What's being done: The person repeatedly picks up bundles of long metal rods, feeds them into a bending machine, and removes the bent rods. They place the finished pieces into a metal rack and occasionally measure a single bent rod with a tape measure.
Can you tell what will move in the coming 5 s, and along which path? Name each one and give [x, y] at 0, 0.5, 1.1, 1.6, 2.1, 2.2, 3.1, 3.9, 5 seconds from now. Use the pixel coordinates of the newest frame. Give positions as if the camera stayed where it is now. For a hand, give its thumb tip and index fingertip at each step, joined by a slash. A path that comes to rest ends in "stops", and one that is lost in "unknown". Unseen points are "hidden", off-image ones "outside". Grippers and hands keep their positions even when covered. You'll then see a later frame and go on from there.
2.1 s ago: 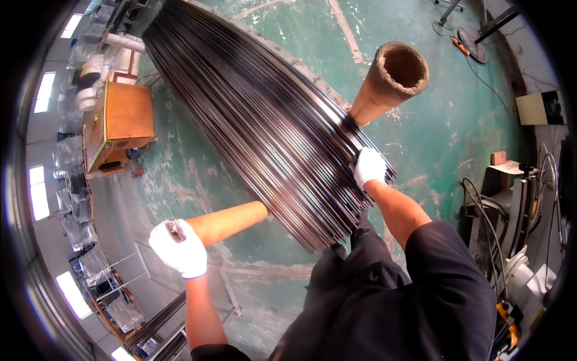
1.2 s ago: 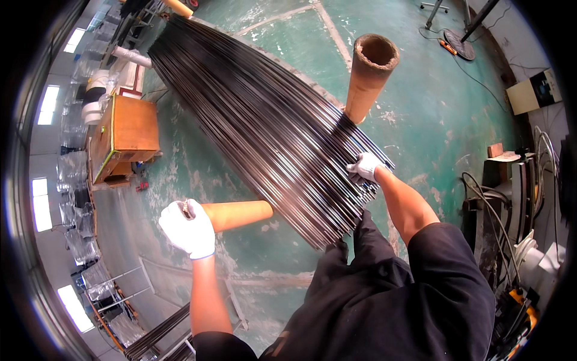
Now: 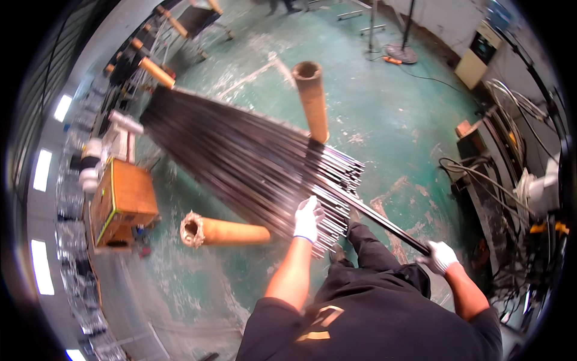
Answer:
bundle of long dark metal rods: [317, 183] [384, 242] [501, 236] [517, 240] [535, 259] [536, 262] [530, 268] hidden hidden
left hand: [311, 197]/[313, 200] [362, 202]/[365, 210] [535, 194]/[535, 195] [531, 137]/[531, 142] [541, 162]/[541, 167] [542, 166]/[542, 171] [542, 174]/[542, 178] [522, 126]/[526, 135] [492, 67]/[491, 79]
right hand: [418, 261]/[429, 253] [469, 301]/[471, 300] [527, 288]/[531, 284] unknown

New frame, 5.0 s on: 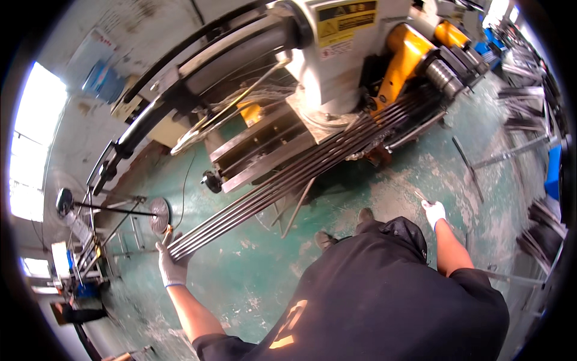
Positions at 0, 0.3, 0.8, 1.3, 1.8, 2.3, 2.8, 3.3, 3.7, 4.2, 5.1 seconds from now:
bundle of long dark metal rods: [410, 106] [441, 92] [442, 91] [442, 91] [442, 91] [442, 91] [460, 85] [449, 83] [444, 80] [474, 79] [450, 77]
left hand: [156, 243]/[171, 232] [148, 258]/[162, 243] [305, 216]/[318, 208] [343, 190]/[340, 182] [340, 195]/[344, 196] [306, 193]/[322, 188] [357, 38]/[307, 42] outside outside outside unknown
right hand: [422, 201]/[427, 205] [423, 201]/[429, 205] [430, 164]/[433, 165] [450, 180]/[451, 186] [458, 185]/[459, 190] [464, 135]/[462, 137] [470, 87]/[464, 88] [462, 69]/[458, 67] [456, 64]/[451, 61] [503, 73]/[500, 71] unknown

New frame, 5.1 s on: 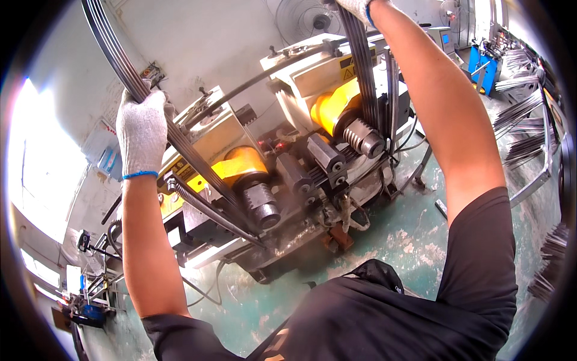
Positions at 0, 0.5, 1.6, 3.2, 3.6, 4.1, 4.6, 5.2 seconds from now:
bundle of long dark metal rods: [317, 177] [320, 181] [325, 182] [509, 174] [535, 156] [559, 159] [554, 142] [554, 131]
left hand: [160, 90]/[157, 88] [164, 125]/[162, 116] [159, 136]/[159, 130] [457, 278]/[458, 275] [500, 247]/[502, 244] [512, 224]/[510, 222] [530, 204]/[526, 203] [553, 117]/[553, 121]
right hand: outside outside/[354, 6] [342, 157]/[341, 154] unknown

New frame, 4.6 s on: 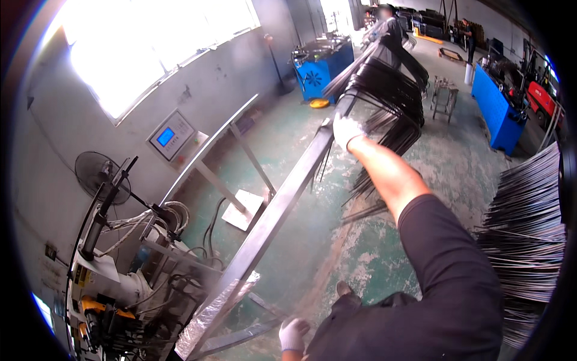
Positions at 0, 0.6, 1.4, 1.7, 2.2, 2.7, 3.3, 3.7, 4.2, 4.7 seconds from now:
bundle of long dark metal rods: [383, 153] [379, 130] stops
single U-shaped metal rod: hidden hidden [365, 260] [348, 348] hidden hidden outside [277, 208] [287, 194] [277, 193]
left hand: [296, 322]/[297, 317] [292, 154]/[313, 152] [264, 183]/[277, 176] [188, 322]/[210, 310] unknown
right hand: [336, 124]/[338, 117] [333, 159]/[323, 151] [376, 254]/[383, 274] [375, 327]/[377, 329] outside outside [244, 250]/[240, 240] [289, 109]/[292, 109] [298, 106]/[299, 106] [307, 126]/[306, 121]

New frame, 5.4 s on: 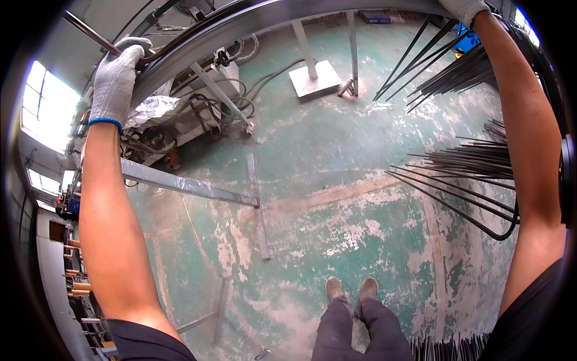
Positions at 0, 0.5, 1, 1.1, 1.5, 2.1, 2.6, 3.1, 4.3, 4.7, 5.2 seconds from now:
bundle of long dark metal rods: [509, 203] [509, 203] [509, 203] [509, 203] [509, 203] [509, 203] [509, 203] [509, 203] [549, 104] hidden hidden
single U-shaped metal rod: [252, 5] outside outside [264, 3] [276, 8] hidden hidden hidden [528, 104] hidden hidden
left hand: [138, 48]/[149, 43] [135, 51]/[145, 46] [138, 51]/[146, 50] [142, 51]/[151, 49] [132, 82]/[139, 68] unknown
right hand: outside outside outside outside outside [242, 215]/[260, 218] unknown

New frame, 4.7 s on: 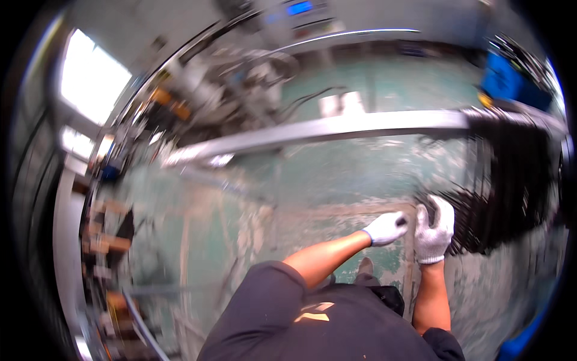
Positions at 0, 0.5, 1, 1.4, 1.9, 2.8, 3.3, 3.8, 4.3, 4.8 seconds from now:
left hand: [406, 228]/[404, 221] [240, 286]/[241, 286] [210, 276]/[211, 276] [179, 260]/[181, 261] [155, 256]/[155, 256] [133, 253]/[135, 254] [128, 259]/[129, 260] [127, 250]/[128, 251] [125, 243]/[126, 244] [121, 236]/[123, 235]
right hand: [424, 208]/[433, 197] [247, 224]/[248, 221] [198, 216]/[202, 214] [158, 215]/[160, 213] [142, 210]/[144, 207] [128, 235]/[128, 232] [133, 240]/[132, 236] [133, 237]/[135, 237] [126, 234]/[129, 235] [122, 218]/[125, 216]

